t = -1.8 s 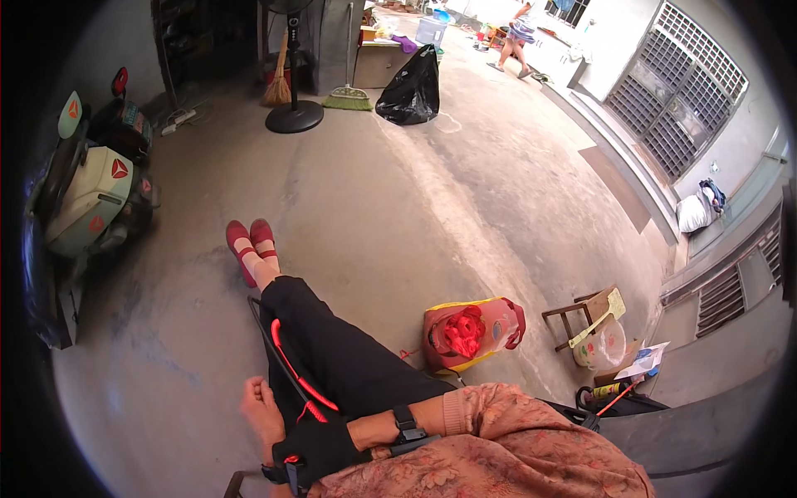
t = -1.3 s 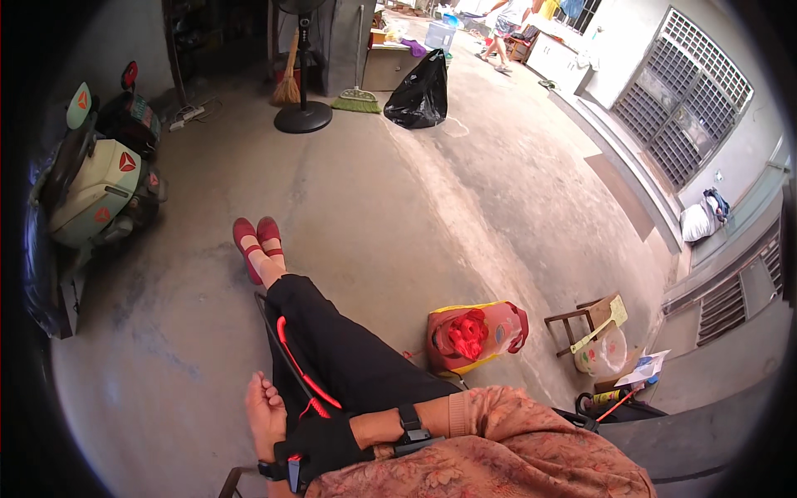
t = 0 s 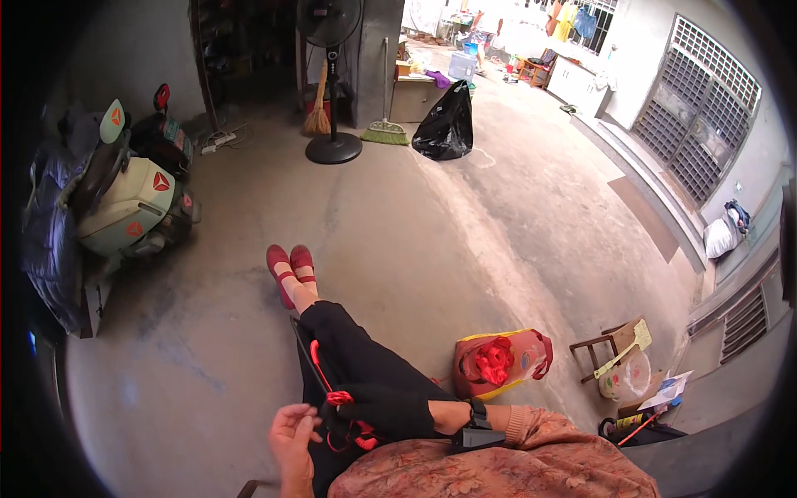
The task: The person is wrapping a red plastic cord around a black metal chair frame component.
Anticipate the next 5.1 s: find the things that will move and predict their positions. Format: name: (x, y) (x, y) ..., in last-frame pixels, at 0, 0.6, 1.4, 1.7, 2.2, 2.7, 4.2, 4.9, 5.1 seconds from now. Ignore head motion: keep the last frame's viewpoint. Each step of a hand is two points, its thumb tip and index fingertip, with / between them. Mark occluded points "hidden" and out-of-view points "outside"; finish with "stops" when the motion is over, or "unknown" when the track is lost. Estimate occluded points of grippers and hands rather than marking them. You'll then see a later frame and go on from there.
red plastic cord: (339, 400) (382, 346) (383, 357) (384, 355) (384, 353) (384, 363) (274, 420) (335, 411) (296, 412)
left hand: (303, 415)/(305, 408) (324, 442)/(335, 453) (276, 419)/(277, 415) (321, 417)/(323, 412) (324, 416)/(330, 415) (325, 420)/(331, 422) (265, 422)/(272, 418) (349, 425)/(338, 419) (297, 418)/(293, 410)
right hand: (339, 414)/(326, 407) (396, 311)/(382, 316) (371, 364)/(365, 358) (380, 356)/(369, 356) (384, 350)/(370, 355) (383, 350)/(373, 355) (366, 380)/(365, 389) (436, 412)/(425, 407) (387, 362)/(378, 352)

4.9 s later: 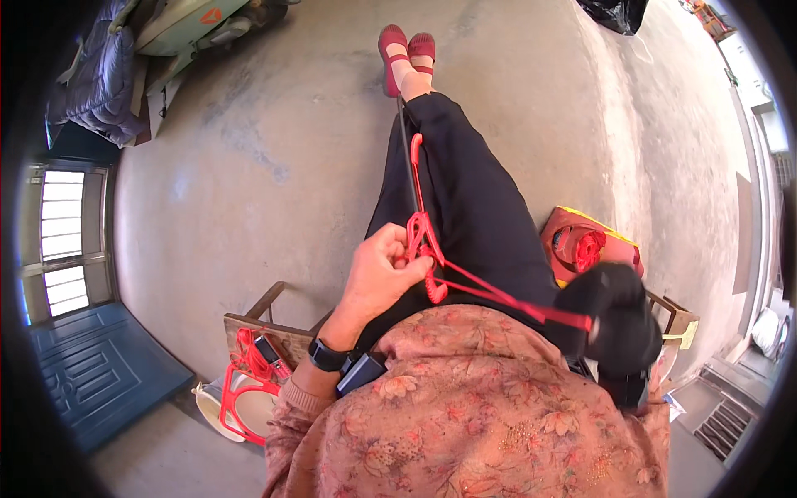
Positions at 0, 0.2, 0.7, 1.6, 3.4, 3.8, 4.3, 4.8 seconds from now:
red plastic cord: (421, 239) (365, 222) (468, 212) (543, 317) (173, 303) (423, 239) (370, 213) (479, 205)
left hand: (424, 259)/(413, 246) (363, 230)/(361, 218) (391, 235)/(396, 221) (329, 191)/(387, 181) (133, 283)/(146, 242) (440, 264)/(423, 244) (368, 233)/(368, 229) (396, 254)/(418, 226)
right hand: (561, 306)/(555, 293) (511, 200)/(506, 182) (487, 194)/(483, 190) (581, 283)/(570, 298) (421, 236)/(416, 223) (487, 264)/(482, 262) (455, 238)/(452, 230) (510, 207)/(499, 199)

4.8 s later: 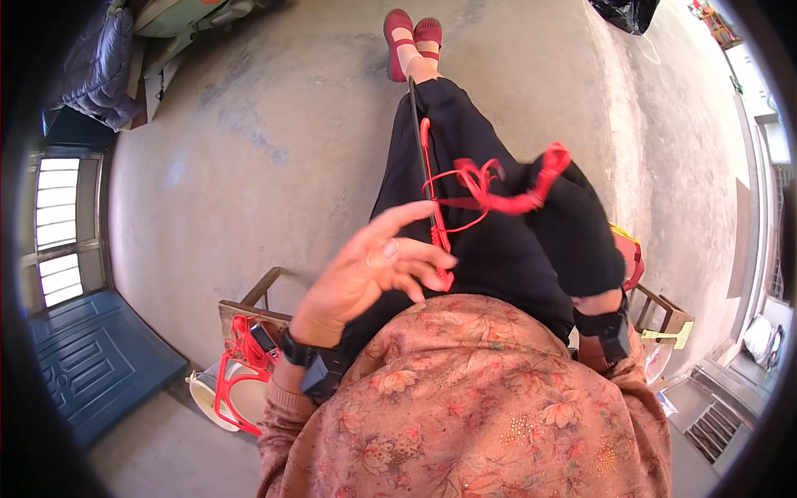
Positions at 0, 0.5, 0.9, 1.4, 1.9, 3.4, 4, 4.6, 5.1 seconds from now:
red plastic cord: (492, 193) (455, 278) (484, 238) (426, 229) (274, 249) (521, 248) (498, 252) (437, 216) (341, 209)
left hand: (405, 242)/(427, 213) (332, 266)/(359, 260) (314, 273)/(340, 264) (418, 235)/(423, 228) (206, 230)/(237, 230) (392, 229)/(446, 205) (378, 267)/(388, 285) (433, 240)/(437, 228) (314, 212)/(316, 182)
right hand: (525, 196)/(513, 188) (447, 251)/(450, 258) (495, 214)/(490, 202) (453, 225)/(447, 206) (428, 228)/(422, 213) (556, 205)/(541, 190) (526, 251)/(504, 228) (450, 218)/(448, 212) (433, 197)/(441, 157)

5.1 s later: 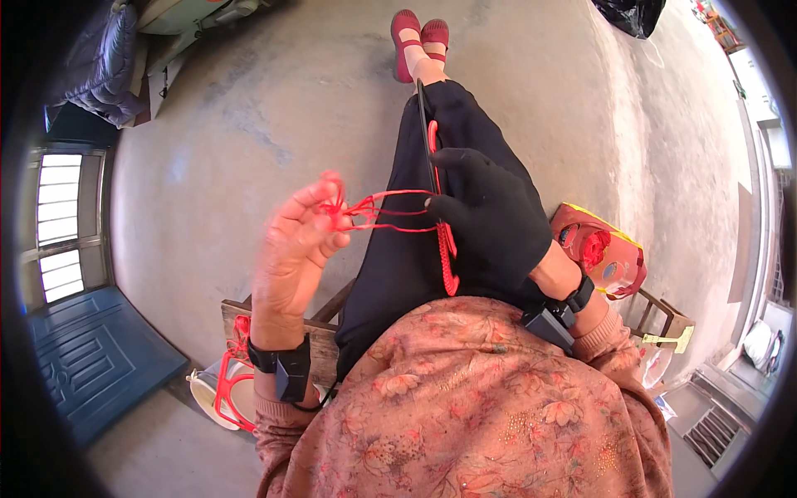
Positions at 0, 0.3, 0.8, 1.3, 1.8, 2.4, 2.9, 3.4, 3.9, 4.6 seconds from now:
red plastic cord: (349, 212) (257, 238) (385, 223) (387, 217) (449, 214) (486, 273) (423, 273) (429, 277) (466, 228) (438, 222)
left hand: (322, 215)/(323, 185) (198, 244)/(199, 218) (406, 226)/(399, 214) (372, 207)/(376, 193) (418, 230)/(417, 220) (301, 236)/(347, 224) (366, 250)/(380, 256) (427, 231)/(434, 235) (359, 252)/(366, 246) (433, 242)/(437, 230)
right hand: (440, 201)/(448, 161) (422, 197)/(423, 157) (520, 224)/(513, 225) (517, 181)/(513, 172) (467, 214)/(467, 211) (476, 263)/(479, 254) (435, 299)/(439, 270) (439, 302)/(444, 276) (482, 235)/(473, 225) (452, 226)/(448, 214)

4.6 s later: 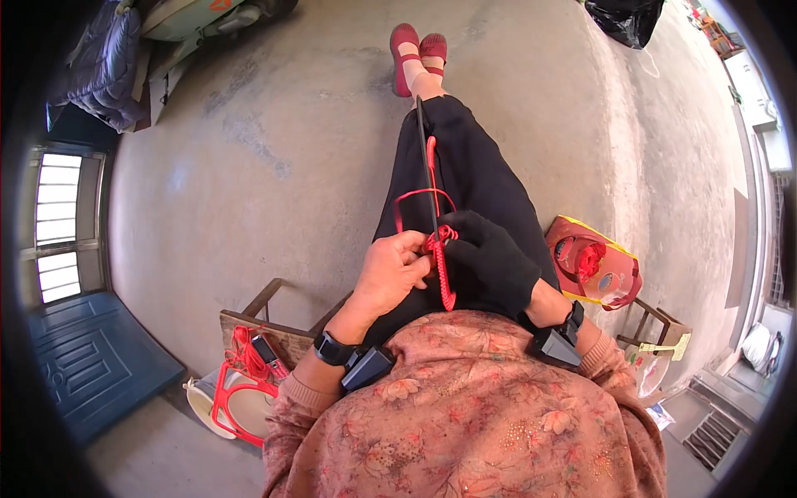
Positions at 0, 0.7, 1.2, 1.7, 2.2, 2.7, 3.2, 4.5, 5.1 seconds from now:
red plastic cord: (437, 237) (275, 225) (418, 241) (411, 235) (471, 226) (507, 267) (497, 231) (340, 307) (427, 228)
left hand: (432, 257)/(436, 245) (239, 219)/(261, 209) (440, 261)/(429, 248) (391, 241)/(397, 235) (392, 238)/(399, 219) (332, 230)/(385, 223) (369, 295)/(381, 311) (277, 269)/(311, 261) (447, 260)/(430, 236)
right hand: (450, 240)/(446, 229) (482, 205)/(472, 217) (498, 262)/(489, 248) (448, 246)/(447, 242) (493, 223)/(491, 214) (497, 236)/(481, 231) (500, 216)/(493, 214) (420, 260)/(409, 231) (490, 239)/(484, 246)

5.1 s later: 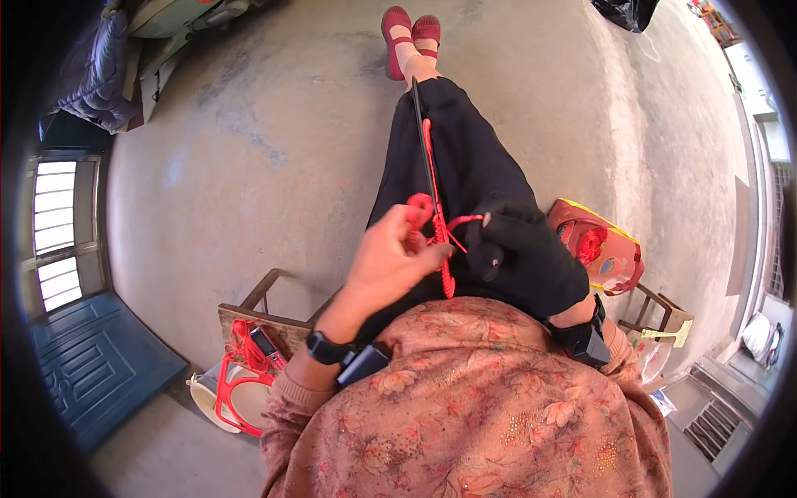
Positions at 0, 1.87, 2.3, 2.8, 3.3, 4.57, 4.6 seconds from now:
red plastic cord: (423, 214) (442, 268) (490, 219) (429, 220) (184, 205) (432, 220) (440, 221)
left hand: (445, 246)/(427, 222) (327, 316)/(340, 311) (332, 215)/(357, 180) (420, 234)/(422, 227) (116, 221)/(132, 199) (420, 241)/(412, 203) (418, 236)/(407, 196)
right hand: (488, 225)/(483, 233) (439, 264)/(443, 272) (522, 185)/(514, 179) (451, 225)/(451, 209) (443, 210)/(439, 196) (451, 228)/(453, 218) (459, 222)/(460, 213)

